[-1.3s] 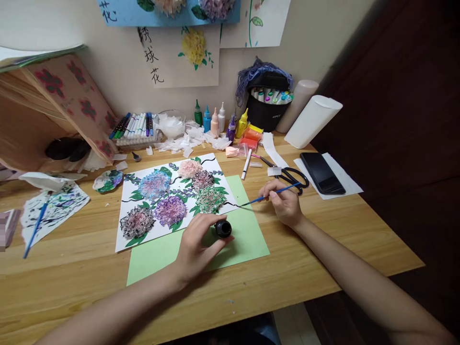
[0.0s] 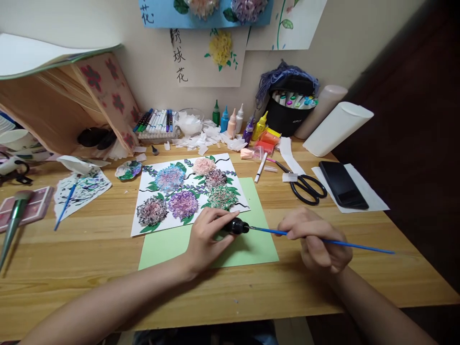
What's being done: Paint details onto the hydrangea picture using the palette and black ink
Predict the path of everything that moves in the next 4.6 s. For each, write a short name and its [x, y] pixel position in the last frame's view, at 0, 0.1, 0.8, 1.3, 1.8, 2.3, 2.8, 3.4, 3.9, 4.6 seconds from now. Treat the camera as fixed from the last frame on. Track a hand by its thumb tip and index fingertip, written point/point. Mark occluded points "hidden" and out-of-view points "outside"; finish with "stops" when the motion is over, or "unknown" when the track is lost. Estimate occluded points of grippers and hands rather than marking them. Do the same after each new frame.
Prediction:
small black ink bottle: [236, 226] [237, 227] [232, 225] [231, 224] [232, 224] [231, 224] [231, 224] [199, 210] [101, 178] [116, 189]
thin blue paintbrush: [322, 241] [308, 242] [322, 200] [280, 200] [281, 201] [284, 200] [286, 201] [316, 187] [146, 142] [125, 175]
left hand: [234, 229]/[241, 212] [233, 229]/[242, 212] [234, 229]/[239, 214] [233, 228]/[237, 215] [233, 228]/[237, 215] [233, 229]/[238, 215] [233, 229]/[238, 215] [207, 219]/[204, 200] [113, 182]/[103, 170] [123, 194]/[118, 177]
right hand: [302, 235]/[287, 239] [290, 235]/[276, 241] [324, 198]/[309, 202] [279, 198]/[269, 203] [280, 198]/[271, 204] [283, 196]/[275, 204] [286, 196]/[277, 204] [318, 181]/[302, 184] [136, 137]/[136, 156] [117, 179]/[113, 182]

